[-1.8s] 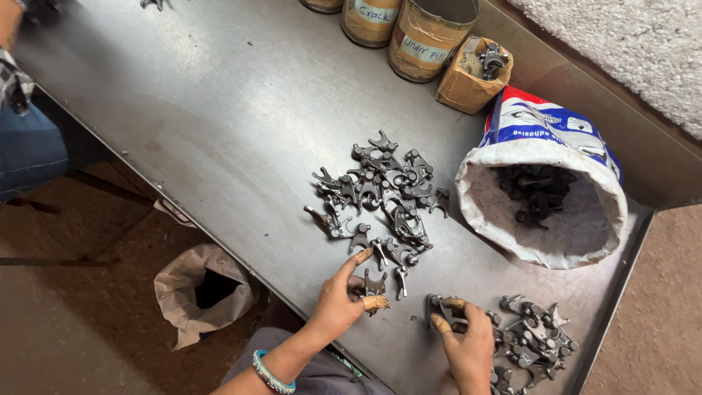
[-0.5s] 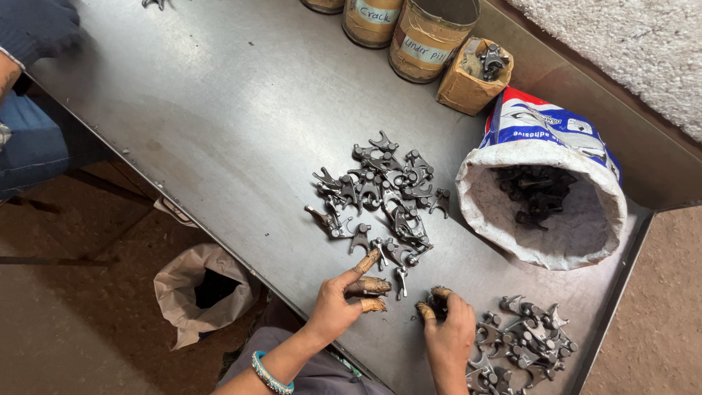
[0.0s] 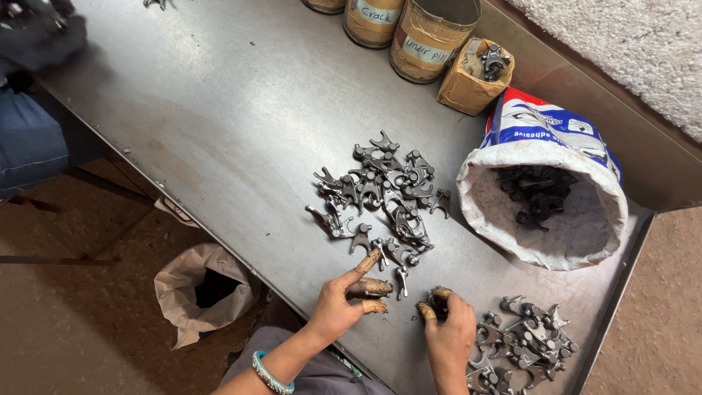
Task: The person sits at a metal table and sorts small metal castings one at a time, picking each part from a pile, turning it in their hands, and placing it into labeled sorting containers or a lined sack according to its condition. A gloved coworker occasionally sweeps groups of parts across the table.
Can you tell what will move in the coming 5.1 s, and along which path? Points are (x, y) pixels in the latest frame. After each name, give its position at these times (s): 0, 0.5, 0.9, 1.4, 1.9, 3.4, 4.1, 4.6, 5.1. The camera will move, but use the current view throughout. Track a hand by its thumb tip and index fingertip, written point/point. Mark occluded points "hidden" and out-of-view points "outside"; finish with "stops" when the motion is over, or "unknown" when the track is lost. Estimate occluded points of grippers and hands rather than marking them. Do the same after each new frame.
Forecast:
forked metal casting: (372, 290) (376, 297) (379, 300) (380, 287) (397, 212) hidden hidden hidden hidden
handful of forked metal castings: hidden hidden hidden hidden hidden hidden (367, 303) (377, 314) (376, 309)
forked metal casting: hidden hidden hidden hidden hidden hidden (425, 298) (443, 309) hidden
left hand: (381, 306)/(376, 253) (375, 307)/(383, 272) (377, 309)/(385, 265) (380, 301)/(371, 265) (425, 225)/(406, 175) (360, 286)/(340, 222) (363, 276)/(374, 283) (376, 285)/(385, 292) (368, 280)/(391, 297)
right hand: (426, 309)/(441, 297) (427, 309)/(441, 297) (427, 307)/(441, 298) (426, 306)/(440, 296) (415, 295)/(432, 279) (431, 318)/(438, 307) (427, 306)/(432, 291) (426, 313)/(444, 301) (421, 297)/(435, 277)

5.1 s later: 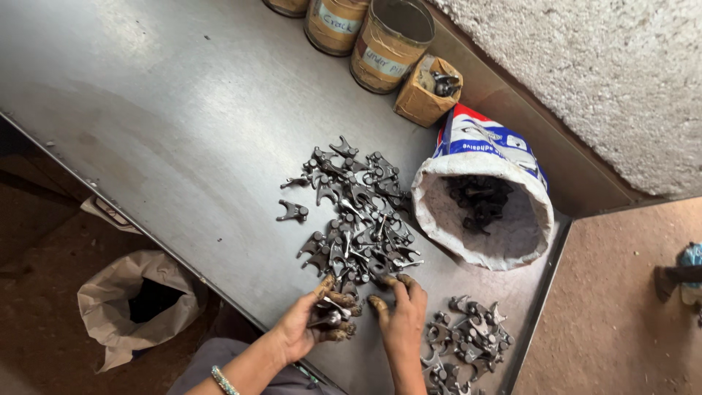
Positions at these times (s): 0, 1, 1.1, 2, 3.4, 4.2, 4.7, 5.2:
handful of forked metal castings: (331, 314) (339, 324) (336, 324) (342, 322) (321, 327) (322, 320) (337, 308) (430, 217)
forked metal casting: hidden (400, 283) (406, 286) (386, 311) hidden hidden hidden hidden
forked metal casting: hidden hidden hidden hidden (385, 329) (367, 320) (387, 316) (453, 244)
left hand: (324, 285)/(345, 301) (337, 299)/(360, 304) (334, 300)/(357, 305) (338, 301)/(362, 303) (318, 299)/(329, 312) (315, 293)/(339, 297) (332, 282)/(352, 285) (446, 227)/(444, 197)
right hand: (375, 300)/(389, 280) (390, 284)/(402, 274) (396, 296)/(406, 290) (384, 301)/(378, 293) (374, 347)/(400, 330) (358, 326)/(372, 310) (395, 322)/(402, 306) (443, 241)/(451, 229)

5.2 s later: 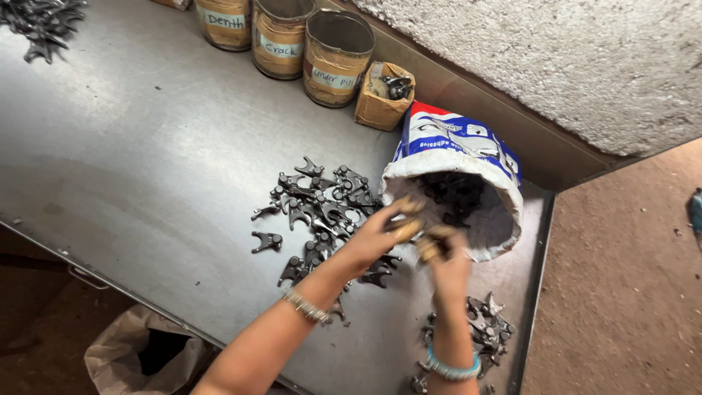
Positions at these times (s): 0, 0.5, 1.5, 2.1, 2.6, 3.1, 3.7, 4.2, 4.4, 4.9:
handful of forked metal castings: hidden hidden (329, 333) (321, 335) (331, 344) (296, 316) (331, 344) (304, 329) (305, 325) (311, 332)
forked metal casting: hidden hidden (374, 302) (389, 328) (352, 332) hidden hidden hidden hidden hidden
forked metal casting: hidden hidden hidden hidden hidden (354, 316) (353, 331) hidden hidden hidden
forked metal casting: hidden hidden hidden hidden hidden hidden hidden (353, 326) (353, 326) (371, 337)
left hand: (419, 228)/(415, 197) (305, 311)/(290, 253) (322, 308)/(335, 310) (323, 311)/(329, 309) (330, 318)/(341, 316) (305, 300)/(301, 275) (327, 313)/(342, 320) (298, 302)/(309, 302) (299, 298)/(309, 296) (307, 308)/(321, 303)
right hand: (424, 240)/(430, 227) (372, 313)/(386, 306) (361, 313)/(373, 287) (389, 344)/(398, 319) (373, 333)/(373, 321) (347, 331)/(362, 312) (366, 327)/(366, 315) (364, 337)/(377, 331) (374, 337)/(373, 321) (374, 346)/(375, 331)

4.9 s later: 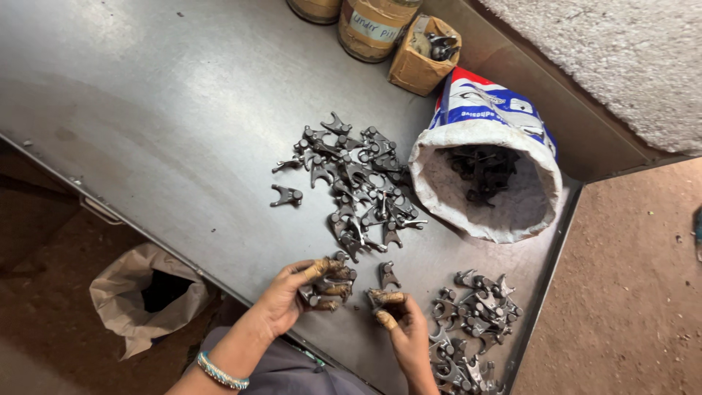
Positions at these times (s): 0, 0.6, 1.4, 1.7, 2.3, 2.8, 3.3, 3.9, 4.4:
pile of forked metal castings: (355, 183) (355, 183) (355, 183) (355, 183) (364, 185) (344, 216) (345, 191) stops
handful of forked metal castings: (319, 291) (335, 299) hidden hidden hidden hidden hidden hidden hidden
forked metal casting: (388, 274) (394, 275) (459, 296) (501, 323) hidden hidden hidden hidden hidden
forked metal casting: hidden hidden hidden hidden hidden hidden (398, 299) (400, 293) (374, 280)
left hand: (318, 268)/(332, 264) (338, 270)/(350, 275) (434, 221)/(430, 191) (327, 180)/(319, 135) (413, 176)/(416, 151) (379, 226)/(383, 213) (320, 312)/(289, 231) (343, 263)/(331, 201) (335, 270)/(352, 276)
right hand: (379, 312)/(382, 298) (380, 281)/(395, 270) (439, 296)/(453, 279) (485, 323)/(504, 311) (387, 225)/(409, 200) (377, 280)/(380, 260) (395, 314)/(413, 300) (411, 302)/(414, 291) (379, 285)/(379, 273)

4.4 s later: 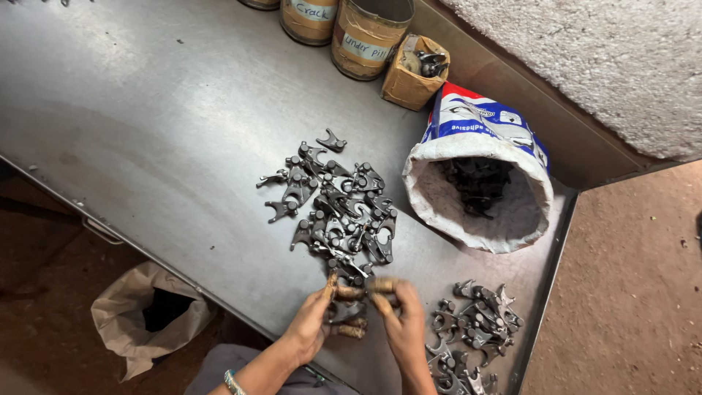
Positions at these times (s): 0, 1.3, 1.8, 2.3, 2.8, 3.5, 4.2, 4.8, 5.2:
handful of forked metal castings: (344, 313) (339, 318) (321, 310) (332, 313) (308, 302) (335, 318) (325, 296) hidden hidden
forked metal casting: hidden (373, 278) (386, 304) (394, 313) (357, 311) hidden hidden hidden hidden
forked metal casting: hidden (348, 275) (348, 275) (348, 275) (348, 275) (348, 275) (387, 280) hidden hidden
left hand: (334, 286)/(351, 291) (337, 293)/(349, 298) (324, 286)/(329, 273) (336, 294)/(341, 279) (301, 275)/(315, 281) (322, 288)/(345, 293) (318, 265)/(345, 269) (386, 238)/(383, 213) (316, 271)/(307, 215)
right hand: (379, 300)/(378, 287) (379, 323)/(384, 308) (383, 305)/(391, 288) (391, 320)/(398, 307) (367, 321)/(359, 297) (377, 310)/(372, 300) (383, 288)/(392, 276) (390, 257)/(405, 239) (374, 287)/(388, 280)

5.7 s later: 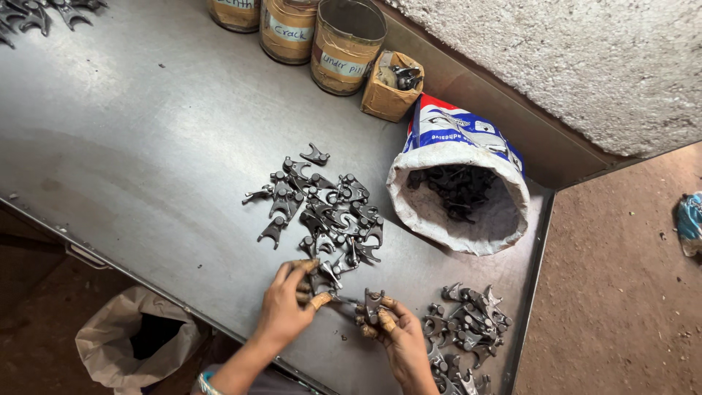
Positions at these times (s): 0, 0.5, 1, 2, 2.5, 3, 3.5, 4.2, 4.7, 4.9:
handful of forked metal castings: (315, 287) (290, 296) (291, 296) (333, 341) (331, 341) (312, 332) (312, 336) (334, 346) (316, 325) (301, 319)
forked metal casting: hidden hidden hidden hidden (353, 290) (360, 296) (374, 315) (366, 319) hidden hidden
forked metal casting: hidden hidden hidden (355, 273) (355, 273) (355, 273) (355, 273) (355, 273) (353, 274) (358, 290)
left hand: (326, 297)/(316, 262) (305, 277)/(301, 261) (309, 292)/(301, 268) (339, 316)/(344, 321) (337, 311)/(346, 316) (316, 306)/(324, 303) (320, 311)/(328, 307) (342, 319)/(350, 321) (313, 296)/(327, 301) (294, 286)/(308, 293)
right hand: (382, 312)/(378, 297) (335, 313)/(341, 297) (371, 328)/(385, 306) (376, 314)/(373, 295) (373, 319)/(371, 324) (367, 297)/(369, 285) (364, 325)/(373, 302) (380, 322)/(380, 301) (352, 298)/(358, 274) (360, 302)/(369, 293)

